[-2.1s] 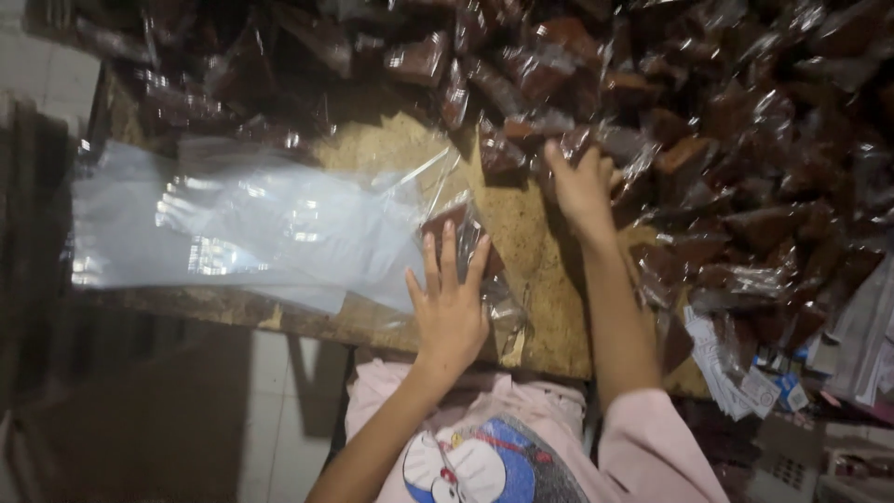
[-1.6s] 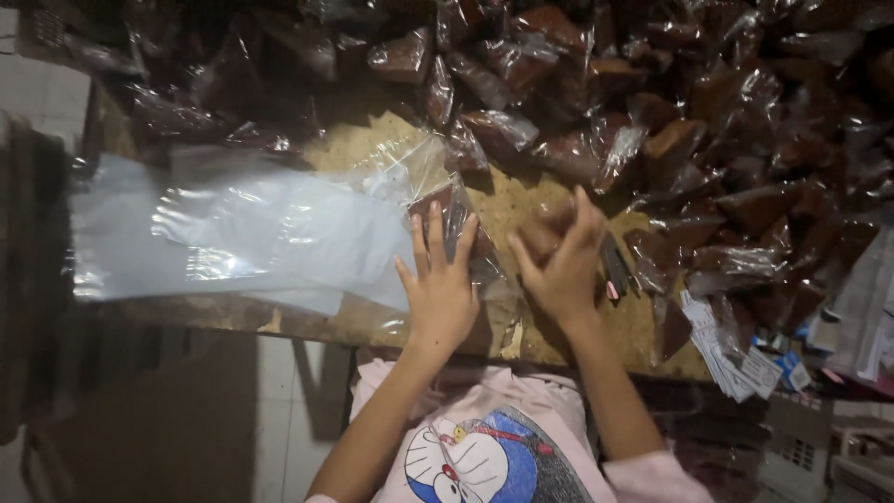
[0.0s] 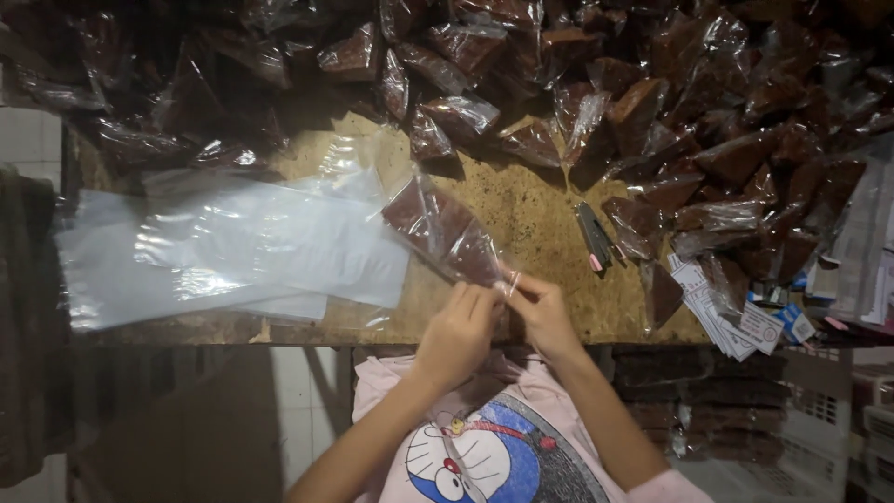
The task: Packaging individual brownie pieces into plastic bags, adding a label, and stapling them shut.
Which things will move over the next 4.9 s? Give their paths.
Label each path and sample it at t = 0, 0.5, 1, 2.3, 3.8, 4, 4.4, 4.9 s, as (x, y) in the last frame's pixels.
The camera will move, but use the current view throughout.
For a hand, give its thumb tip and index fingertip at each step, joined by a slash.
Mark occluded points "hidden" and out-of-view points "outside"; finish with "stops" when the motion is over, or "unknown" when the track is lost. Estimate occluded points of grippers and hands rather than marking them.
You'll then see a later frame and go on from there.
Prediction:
clear plastic bag of brownies: (447, 238) (442, 245) (455, 250) (455, 250) (516, 260) (513, 262) (503, 252) (518, 226)
wrapped brownie triangle: (532, 142) (532, 142) (522, 197) (560, 281) (514, 298) hidden hidden hidden
wrapped brownie triangle: (464, 117) (464, 117) (485, 141) (535, 290) (498, 285) hidden hidden hidden
wrapped brownie triangle: (430, 141) (430, 141) (427, 132) (450, 133) stops
left hand: (493, 301)/(492, 297) (464, 234)/(459, 206) (467, 164)/(484, 119) (555, 320)/(542, 267) (519, 333)/(524, 283) (499, 319)/(506, 280) (488, 310)/(480, 291) (480, 287)/(483, 266)
right hand: (488, 293)/(487, 269) (551, 170)/(544, 182) (514, 213)/(524, 181) (603, 260)/(557, 242) (527, 325)/(526, 272) (530, 317)/(511, 276) (511, 311)/(494, 268) (515, 294)/(509, 280)

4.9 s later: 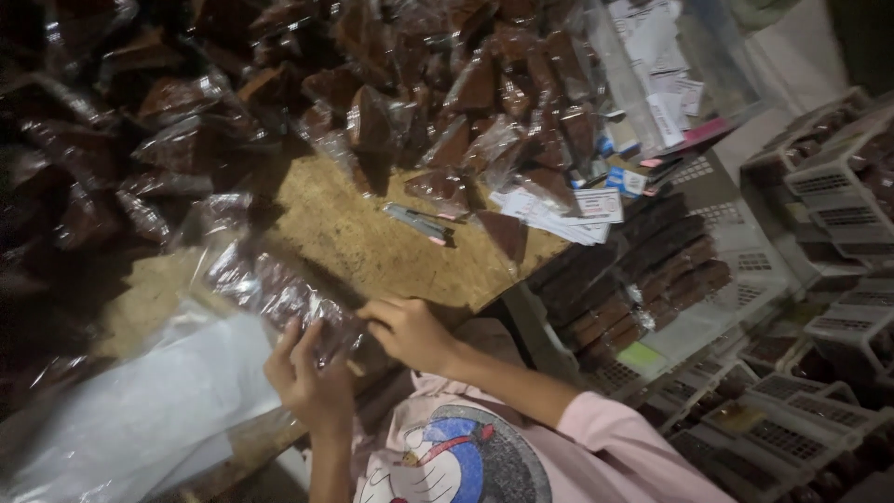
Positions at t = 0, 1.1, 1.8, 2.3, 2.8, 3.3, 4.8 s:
clear plastic bag of brownies: (279, 293) (321, 290) (343, 283) (337, 278) (323, 282) (306, 284) (266, 299)
white printed paper label: (598, 207) (598, 207) (577, 218) (578, 214) (595, 202) (423, 288) (283, 309)
left hand: (339, 339)/(315, 326) (369, 284)/(330, 252) (396, 272)/(359, 244) (389, 263)/(345, 240) (375, 267)/(330, 245) (318, 284)/(307, 253) (306, 285)/(263, 254)
right hand: (369, 326)/(355, 318) (470, 268)/(467, 258) (587, 208)/(603, 194) (586, 205)/(593, 189) (618, 205)/(622, 188) (450, 288)/(449, 268) (356, 349)/(343, 328)

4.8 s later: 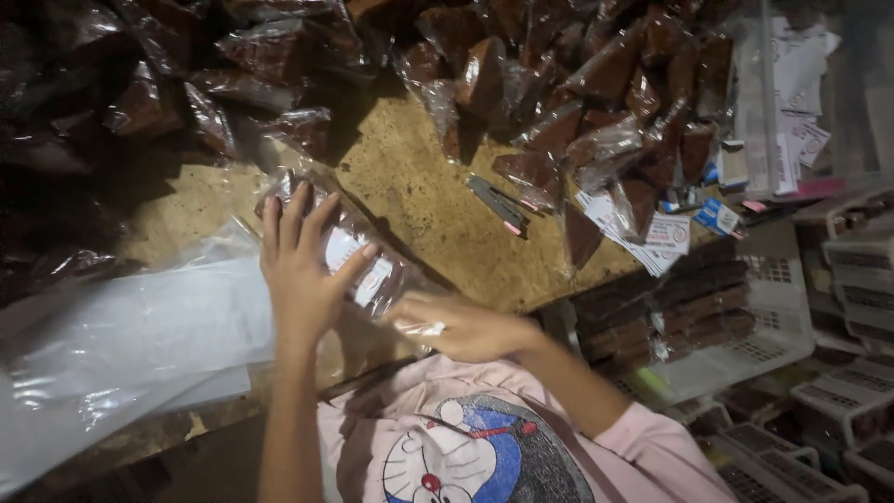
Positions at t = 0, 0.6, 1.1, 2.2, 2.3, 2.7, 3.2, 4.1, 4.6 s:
clear plastic bag of brownies: (342, 251) (302, 241) (302, 241) (347, 251) (356, 263) (357, 256) (369, 257) (363, 308) (470, 346)
white printed paper label: (356, 265) (316, 257) (316, 257) (359, 255) (366, 266) (366, 259) (376, 254) hidden hidden
wrapped brownie triangle: (440, 115) (424, 99) (429, 238) (417, 289) (424, 290) (427, 282) hidden hidden hidden
wrapped brownie triangle: (549, 129) (515, 91) (504, 210) (445, 291) (451, 294) (452, 289) hidden hidden hidden
left hand: (382, 244)/(339, 197) (438, 135)/(433, 85) (438, 257)/(401, 269) (431, 327)/(428, 332) (444, 327)/(441, 330) (473, 313)/(438, 311) (513, 339)/(506, 342) (449, 366)/(390, 311) (486, 379)/(476, 299)
right hand: (421, 326)/(405, 298) (509, 74)/(540, 54) (529, 176)/(506, 159) (445, 302)/(441, 282) (452, 294)/(449, 275) (476, 308)/(453, 273) (431, 381)/(440, 320) (429, 364)/(411, 331) (581, 335)/(583, 326)

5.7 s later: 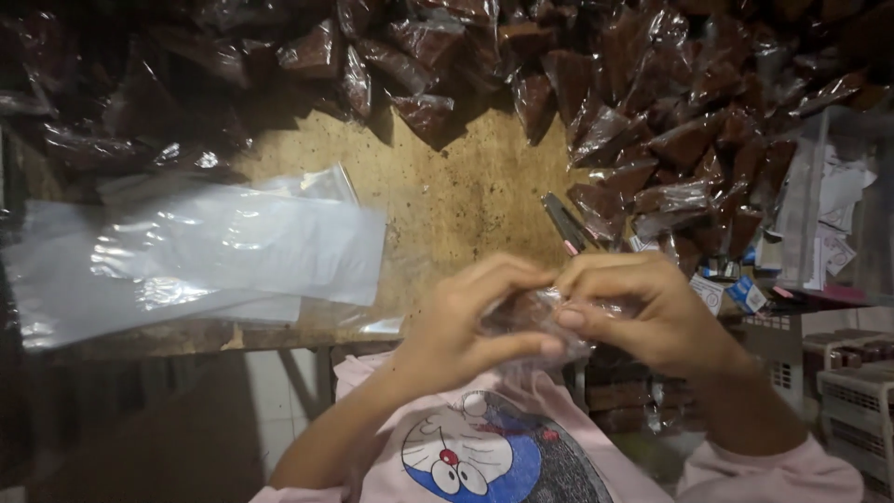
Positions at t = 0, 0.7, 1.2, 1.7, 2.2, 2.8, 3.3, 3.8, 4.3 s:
clear plastic bag of brownies: (545, 319) (566, 327) (550, 311) (523, 297) (529, 288) (541, 291) (541, 291) (545, 303) (512, 295)
small stapler with pink tip: (566, 224) (566, 224) (566, 224) (566, 224) (558, 230) (667, 351) (689, 348) (675, 299) (552, 217)
left hand: (557, 349)/(553, 290) (576, 322)/(569, 302) (598, 360)/(576, 309) (560, 320)/(552, 334) (574, 313)/(562, 309) (588, 328)/(575, 324) (607, 346)/(597, 334) (617, 353)/(605, 331) (532, 319)/(524, 308)
right hand: (561, 328)/(561, 335) (578, 328)/(577, 311) (578, 292)/(552, 306) (589, 312)/(570, 296) (564, 237)/(567, 224) (731, 383)/(661, 329) (781, 391)/(656, 328) (728, 259)/(664, 273) (584, 261)/(589, 225)

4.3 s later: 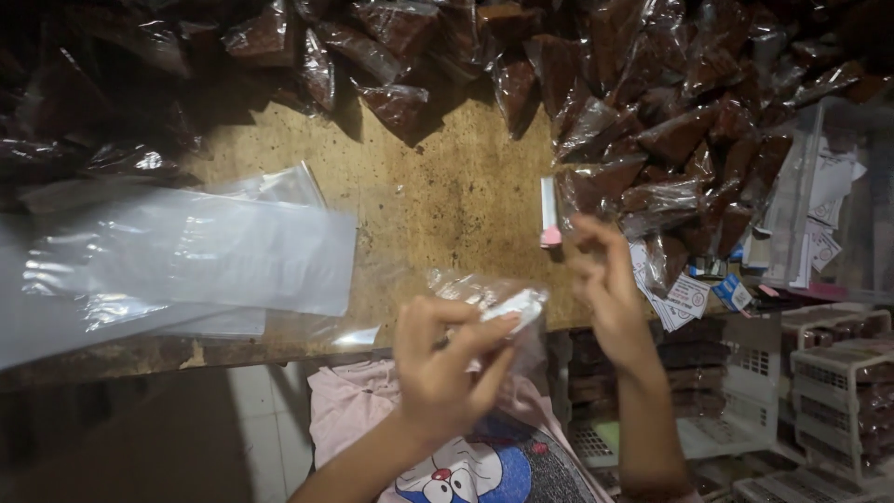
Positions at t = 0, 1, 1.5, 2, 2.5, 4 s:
clear plastic bag: hidden (405, 251) (380, 255) (340, 228) (376, 234) (379, 254)
left hand: (514, 335)/(504, 327) (455, 304)/(428, 256) (417, 287)/(397, 286) (356, 250)/(354, 270) (399, 238)/(394, 249) (451, 271)/(417, 234)
right hand: (572, 266)/(577, 226) (637, 382)/(645, 396) (649, 285)/(663, 274) (569, 144)/(567, 136) outside (571, 200)/(583, 171)

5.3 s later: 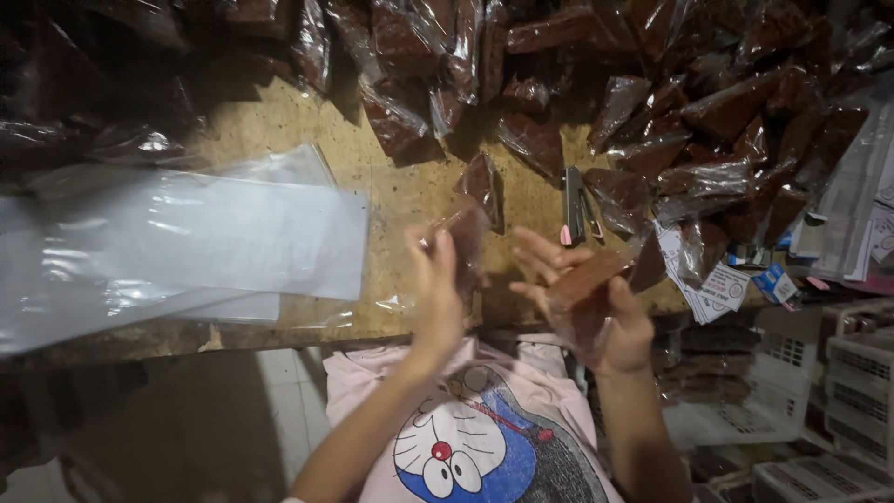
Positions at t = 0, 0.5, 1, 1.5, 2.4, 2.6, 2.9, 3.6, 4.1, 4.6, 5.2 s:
clear plastic bag: (377, 265) (395, 254) (398, 256) (385, 241) (388, 241) (401, 233) (394, 242) (400, 256) (400, 248) (416, 242) (401, 223)
wrapped brownie triangle: (454, 245) (521, 271) (466, 264) (451, 254) (445, 255) (443, 252) (425, 263) (415, 256) (408, 251) (399, 229) (390, 205)
wrapped brownie triangle: (594, 279) (553, 254) (491, 245) (476, 223) (495, 159) (495, 159) (495, 159) (516, 231) (487, 301) (468, 292) (421, 246)
wrapped brownie triangle: (532, 145) (532, 145) (532, 145) (532, 145) (532, 145) (532, 145) (529, 141) (528, 170) stops
left hand: (451, 242)/(447, 231) (421, 273)/(405, 270) (433, 273)/(399, 276) (415, 269)/(381, 277) (433, 292)/(434, 288) (449, 302)/(447, 294) (454, 272)/(438, 260) (438, 216)/(415, 190) (445, 283)/(427, 222) (466, 321)/(472, 250) (422, 252)/(423, 248)
right hand: (612, 276)/(557, 259) (496, 278)/(563, 227) (448, 283)/(464, 244) (452, 272)/(471, 199) (452, 287)/(450, 253) (452, 269)/(455, 240) (488, 205)/(500, 187) (510, 240)/(498, 209) (493, 328)/(490, 275) (480, 316)/(476, 267) (473, 273)/(471, 262)

